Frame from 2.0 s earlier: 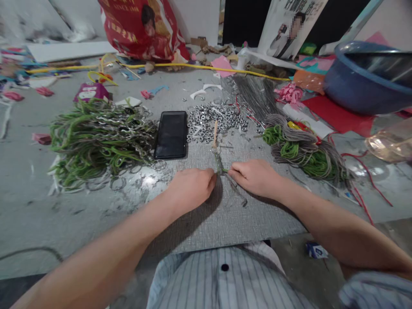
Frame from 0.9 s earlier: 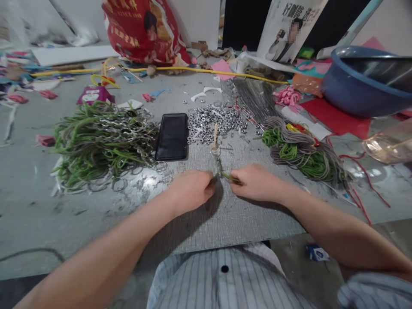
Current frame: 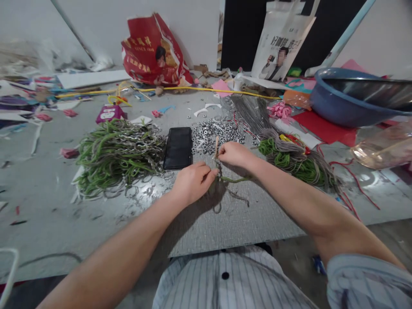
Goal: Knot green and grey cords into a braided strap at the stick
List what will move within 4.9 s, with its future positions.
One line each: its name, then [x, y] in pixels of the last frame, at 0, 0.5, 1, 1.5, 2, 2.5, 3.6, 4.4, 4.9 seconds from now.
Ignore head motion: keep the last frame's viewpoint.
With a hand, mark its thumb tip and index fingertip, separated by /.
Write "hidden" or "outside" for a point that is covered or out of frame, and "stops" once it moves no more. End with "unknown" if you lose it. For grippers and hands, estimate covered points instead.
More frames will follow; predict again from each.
braided green and grey strap: [220, 176] [221, 174] [221, 158] [217, 167] [179, 156] [125, 147] hidden hidden hidden
thin metal pin: hidden hidden hidden [236, 147] [224, 159] stops
left hand: [216, 170]/[207, 183] [213, 170]/[211, 176] [213, 165]/[206, 147] [225, 173]/[224, 173] [173, 134]/[180, 147] [111, 131]/[120, 129] [221, 162]/[224, 159] [228, 162]/[229, 159] [229, 165]/[227, 166]
right hand: [220, 157]/[220, 159] [219, 156]/[220, 160] [224, 143]/[225, 144] [239, 146]/[242, 149] [226, 165]/[227, 167] [231, 161]/[231, 162] [268, 136]/[267, 136] [234, 164]/[232, 165] [235, 164]/[234, 166]

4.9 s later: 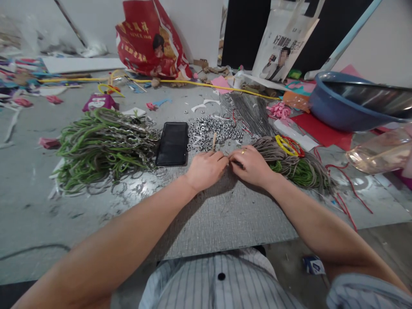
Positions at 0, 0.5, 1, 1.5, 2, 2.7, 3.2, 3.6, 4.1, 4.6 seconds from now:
grey cord: [229, 160] [230, 156] [229, 160] [231, 154] [220, 142] [217, 144] [225, 150] [216, 167] [222, 170] [194, 155]
left hand: [226, 164]/[223, 165] [221, 162]/[220, 164] [229, 164]/[228, 160] [228, 157]/[229, 161] [187, 117]/[189, 124] [210, 142]/[208, 139] [217, 148]/[207, 162] [208, 163]/[204, 170] [207, 164]/[209, 162] [227, 172]/[237, 164]
right hand: [231, 164]/[230, 166] [236, 157]/[234, 156] [233, 159]/[230, 161] [233, 159]/[225, 153] [246, 148]/[238, 146] [234, 157]/[226, 146] [249, 146]/[242, 142] [272, 164]/[268, 168] [262, 160]/[261, 163] [226, 168]/[220, 169]

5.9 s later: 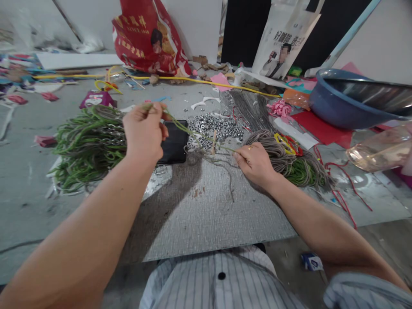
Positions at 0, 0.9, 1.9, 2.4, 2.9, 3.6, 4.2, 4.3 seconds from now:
green cord: [183, 129] [212, 154] [204, 152] [238, 175] [226, 164] [212, 155] [214, 151] [215, 151]
left hand: [158, 103]/[165, 107] [226, 147]/[214, 158] [201, 116]/[212, 131] [239, 182]/[239, 162] [231, 152]/[229, 160] [210, 138]/[217, 142] [216, 143]/[220, 145] [215, 143]/[219, 143]
right hand: [234, 154]/[233, 160] [234, 157]/[228, 160] [238, 159]/[224, 141] [234, 162]/[216, 141] [235, 162]/[216, 143] [222, 166]/[219, 172] [223, 163]/[226, 164] [226, 159]/[228, 161]

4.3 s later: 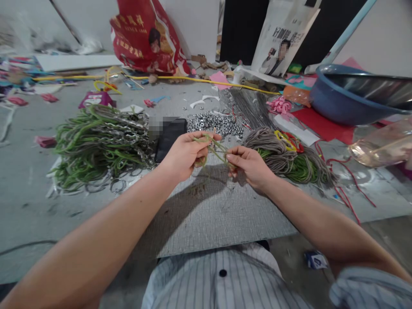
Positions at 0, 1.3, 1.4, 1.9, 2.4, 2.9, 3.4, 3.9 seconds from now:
green cord: [214, 148] [207, 139] [208, 140] [194, 131] [186, 125] [187, 129] [194, 155] [182, 155]
left hand: [214, 140]/[218, 140] [205, 122]/[209, 124] [206, 122]/[210, 124] [171, 106]/[172, 102] [136, 95]/[134, 99] [105, 95]/[105, 100] [170, 96]/[173, 93] [234, 155]/[236, 165]
right hand: [225, 156]/[227, 158] [213, 178]/[203, 171] [213, 178]/[205, 177] [235, 145]/[242, 157] [253, 135]/[264, 145] [257, 134]/[267, 145] [241, 144]/[251, 155] [231, 157]/[231, 169]

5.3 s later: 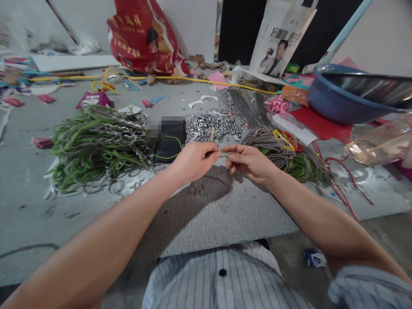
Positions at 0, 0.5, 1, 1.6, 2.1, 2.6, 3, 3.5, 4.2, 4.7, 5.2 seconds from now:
grey cord: [194, 160] [194, 160] [194, 160] [194, 160] [196, 164] [204, 157] [215, 154] [214, 159] [225, 153] [214, 152] [213, 147]
green cord: [220, 154] [219, 151] [220, 147] [214, 155] [219, 186] [234, 210] stops
left hand: [219, 154]/[215, 162] [213, 151]/[212, 161] [217, 149]/[211, 159] [199, 147]/[185, 157] [188, 167]/[184, 168] [195, 153]/[193, 157] [209, 137]/[204, 140] [217, 140]/[210, 144] [223, 157]/[217, 165] [187, 119]/[183, 134] [179, 108]/[191, 111]
right hand: [227, 157]/[223, 152] [237, 150]/[230, 143] [249, 140]/[250, 137] [242, 154]/[238, 157] [243, 156]/[238, 155] [228, 162]/[225, 162] [230, 155]/[227, 137] [221, 163]/[223, 164] [249, 141]/[248, 146] [246, 139]/[247, 141] [229, 155]/[232, 155]

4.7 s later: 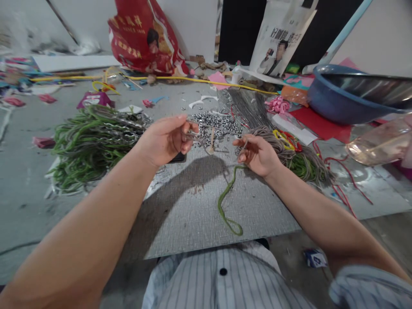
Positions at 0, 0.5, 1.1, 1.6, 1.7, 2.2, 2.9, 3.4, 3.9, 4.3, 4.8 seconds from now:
grey cord: [214, 152] [213, 146] [217, 145] [216, 144] [215, 143] [207, 139] [210, 148] [207, 140] [200, 123] [197, 117] [218, 148]
left hand: [188, 118]/[184, 134] [180, 108]/[191, 111] [177, 110]/[186, 114] [182, 114]/[193, 118] [184, 115]/[195, 120] [174, 105]/[178, 106] [195, 119]/[199, 121] [167, 103]/[174, 108] [142, 89]/[145, 96] [118, 83]/[113, 64] [194, 133]/[192, 127]
right hand: [246, 139]/[247, 141] [230, 155]/[232, 155] [234, 151]/[239, 148] [227, 152]/[225, 134] [225, 153]/[223, 134] [227, 150]/[228, 157] [238, 136]/[231, 134] [224, 155]/[227, 166] [238, 142]/[238, 148] [240, 139]/[240, 145] [235, 143]/[234, 151]

